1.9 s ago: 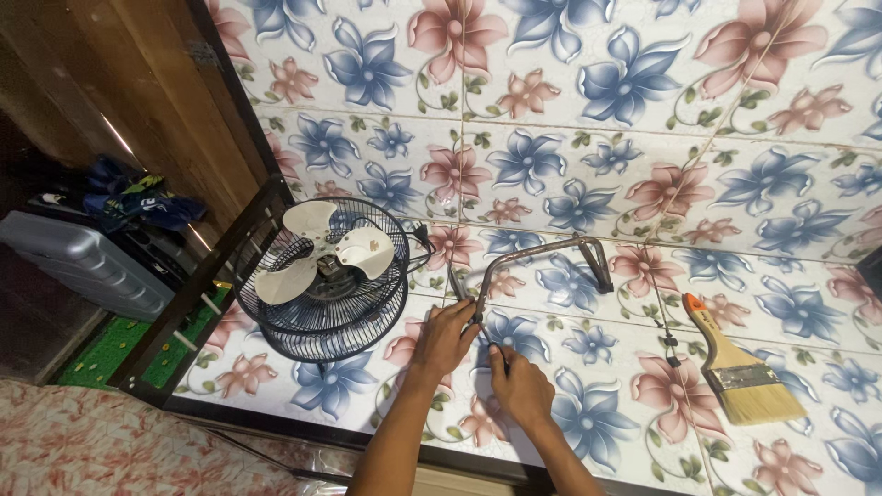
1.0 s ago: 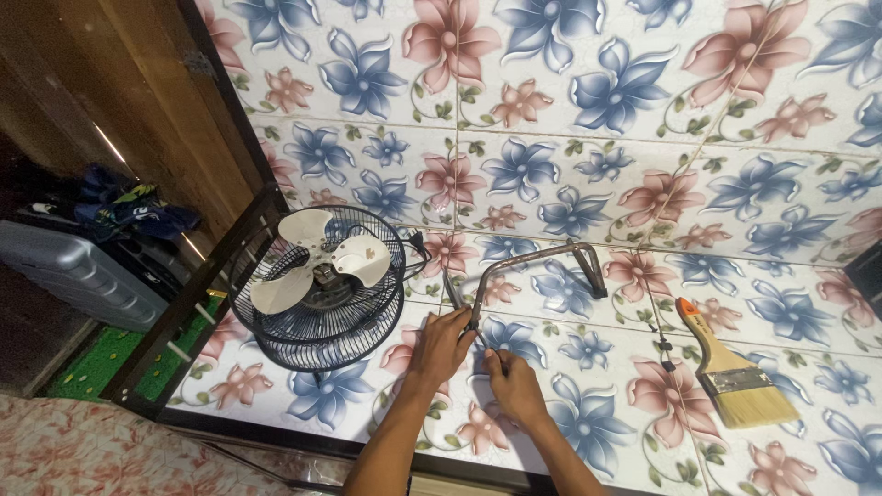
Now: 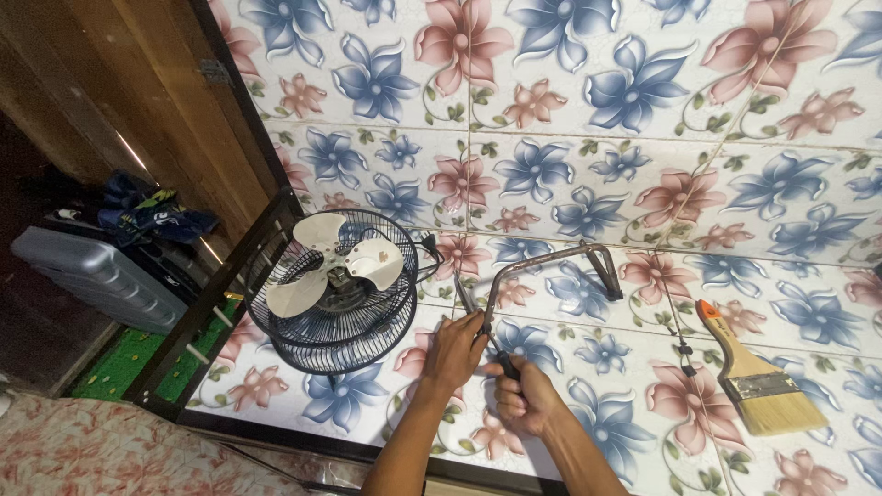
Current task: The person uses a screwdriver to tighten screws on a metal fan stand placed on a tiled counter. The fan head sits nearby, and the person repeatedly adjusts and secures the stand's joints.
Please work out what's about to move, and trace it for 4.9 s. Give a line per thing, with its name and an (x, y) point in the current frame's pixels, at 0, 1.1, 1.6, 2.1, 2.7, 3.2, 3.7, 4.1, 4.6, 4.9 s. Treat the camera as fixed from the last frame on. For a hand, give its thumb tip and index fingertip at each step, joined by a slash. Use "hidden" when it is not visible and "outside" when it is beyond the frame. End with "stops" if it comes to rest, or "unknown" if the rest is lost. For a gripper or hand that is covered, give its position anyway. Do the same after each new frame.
left hand: (484, 337)/(484, 316) (514, 257)/(504, 236) (541, 257)/(527, 283) (535, 253)/(526, 275) (532, 250)/(524, 280) stops
right hand: (512, 356)/(491, 371) (499, 360)/(508, 375) (500, 364)/(511, 379) (514, 374)/(511, 375) (515, 368)/(515, 365) (514, 364)/(512, 366) (515, 363)/(510, 376) (514, 363)/(501, 387) (522, 359)/(510, 384) (515, 361)/(503, 387)

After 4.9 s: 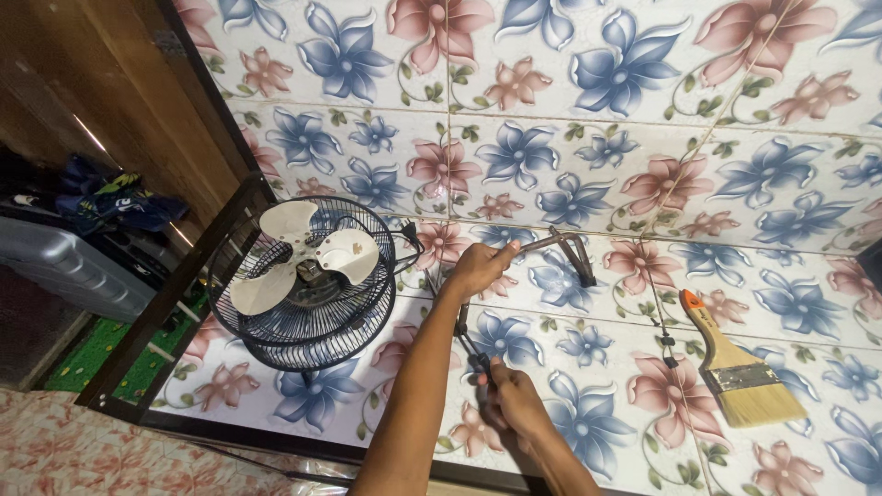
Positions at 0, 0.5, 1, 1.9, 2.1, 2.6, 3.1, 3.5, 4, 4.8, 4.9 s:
right hand: (496, 359)/(483, 387) (487, 361)/(478, 390) (494, 357)/(482, 384) (481, 358)/(488, 370) (502, 351)/(479, 382) (478, 357)/(492, 362) (480, 366)/(489, 364) (484, 367)/(487, 367) (484, 366)/(485, 369) (478, 374)/(488, 367) (479, 371)/(487, 366)

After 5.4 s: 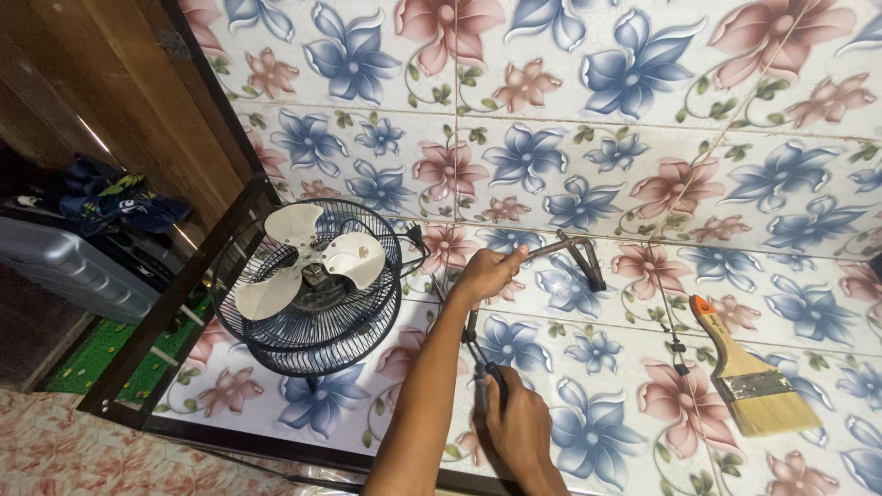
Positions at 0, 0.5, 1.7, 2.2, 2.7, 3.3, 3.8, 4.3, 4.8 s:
right hand: (491, 376)/(499, 372) (491, 376)/(496, 375) (489, 364)/(496, 375) (488, 357)/(486, 375) (491, 350)/(493, 370) (476, 362)/(499, 367) (508, 372)/(491, 363) (496, 393)/(482, 385) (514, 391)/(513, 383)

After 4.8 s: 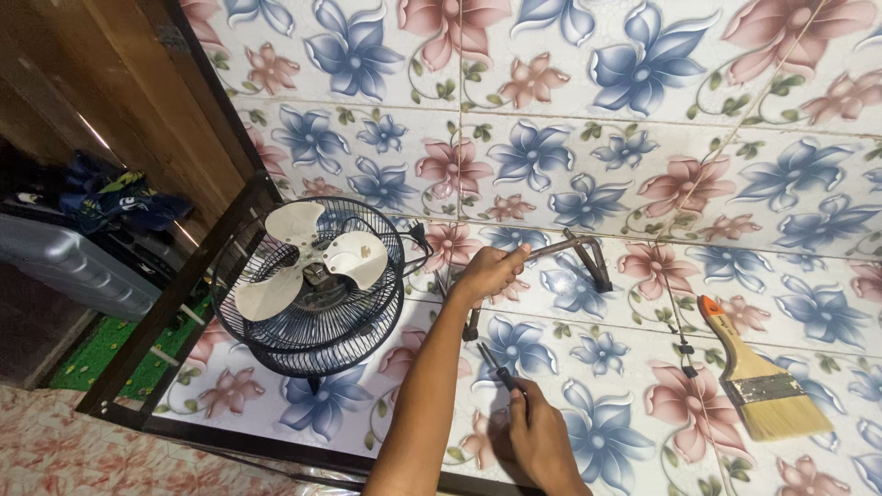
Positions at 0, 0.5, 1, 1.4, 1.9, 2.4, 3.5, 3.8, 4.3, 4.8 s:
black-handled screwdriver: (503, 375) (498, 371) (492, 371) (495, 370) (490, 369) (496, 362) (494, 359) (496, 363) (503, 372) (519, 373)
left hand: (529, 246)/(516, 277) (529, 247)/(515, 278) (526, 246)/(514, 277) (529, 246)/(516, 278) (527, 245)/(515, 277) (528, 247)/(514, 277) (528, 246)/(517, 277) (529, 246)/(518, 278) (530, 247)/(518, 279) (498, 308)/(486, 293)
right hand: (518, 394)/(517, 385) (508, 387)/(507, 380) (496, 391)/(500, 383) (505, 370)/(489, 392) (485, 375)/(496, 375) (492, 363)/(502, 377) (489, 360)/(496, 367) (495, 369)/(502, 359) (501, 386)/(508, 368) (513, 382)/(522, 362)

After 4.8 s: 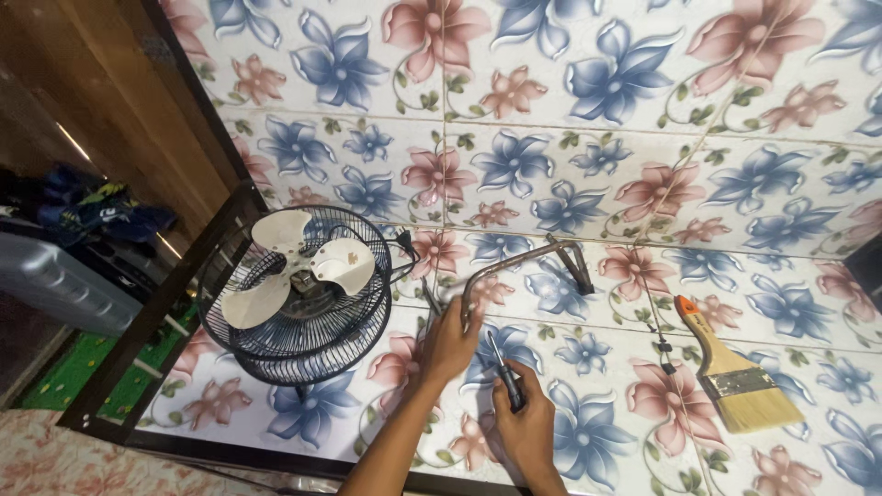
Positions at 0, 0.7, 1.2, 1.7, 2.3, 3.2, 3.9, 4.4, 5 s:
black-handled screwdriver: (504, 373) (607, 304) (578, 343) (552, 365) (541, 390) (640, 361) (625, 285) (620, 267) (613, 256)
bent metal fan stand: (513, 259) (538, 252) (583, 333) (549, 356) (528, 375) (520, 349) (519, 337) (512, 324) (508, 319)
left hand: (483, 310)/(471, 296) (554, 264)/(533, 252) (617, 287)/(608, 206) (647, 287)/(650, 247) (628, 308)/(635, 279) (613, 312)/(608, 271) (595, 270)/(584, 237) (586, 259)/(575, 228) (587, 254)/(573, 222)
right hand: (499, 381)/(507, 362) (586, 306)/(593, 301) (558, 339)/(549, 347) (531, 349)/(521, 360) (533, 375)/(527, 380) (641, 376)/(648, 357) (628, 291)/(634, 286) (622, 273)/(627, 270) (613, 259)/(616, 256)

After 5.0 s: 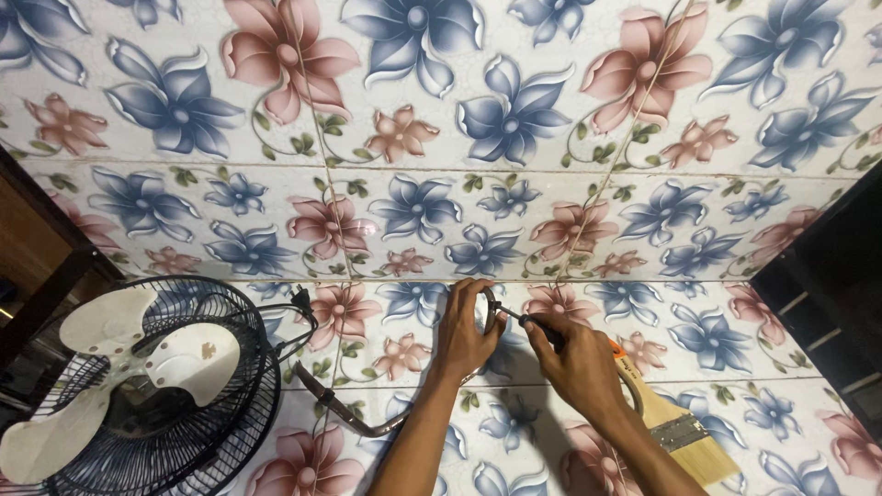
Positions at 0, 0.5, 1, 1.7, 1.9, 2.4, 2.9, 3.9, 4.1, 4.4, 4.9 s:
black-handled screwdriver: (531, 321) (524, 314) (519, 309) (519, 308) (515, 307) (516, 306) (512, 302) (508, 298) (508, 301) stops
left hand: (505, 314)/(487, 280) (503, 311)/(486, 281) (502, 311)/(485, 281) (502, 310)/(485, 280) (502, 311)/(485, 280) (504, 309)/(486, 280) (503, 311)/(509, 298) (496, 306)/(493, 284) stops
right hand: (530, 326)/(535, 318) (530, 308)/(537, 328) (524, 305)/(539, 325) (519, 313)/(529, 315) (514, 312)/(530, 317) (522, 322)/(524, 299) (513, 307)/(529, 304) (512, 303)/(527, 293) (513, 295)/(537, 292) (513, 307)/(531, 301) (512, 300)/(532, 302)

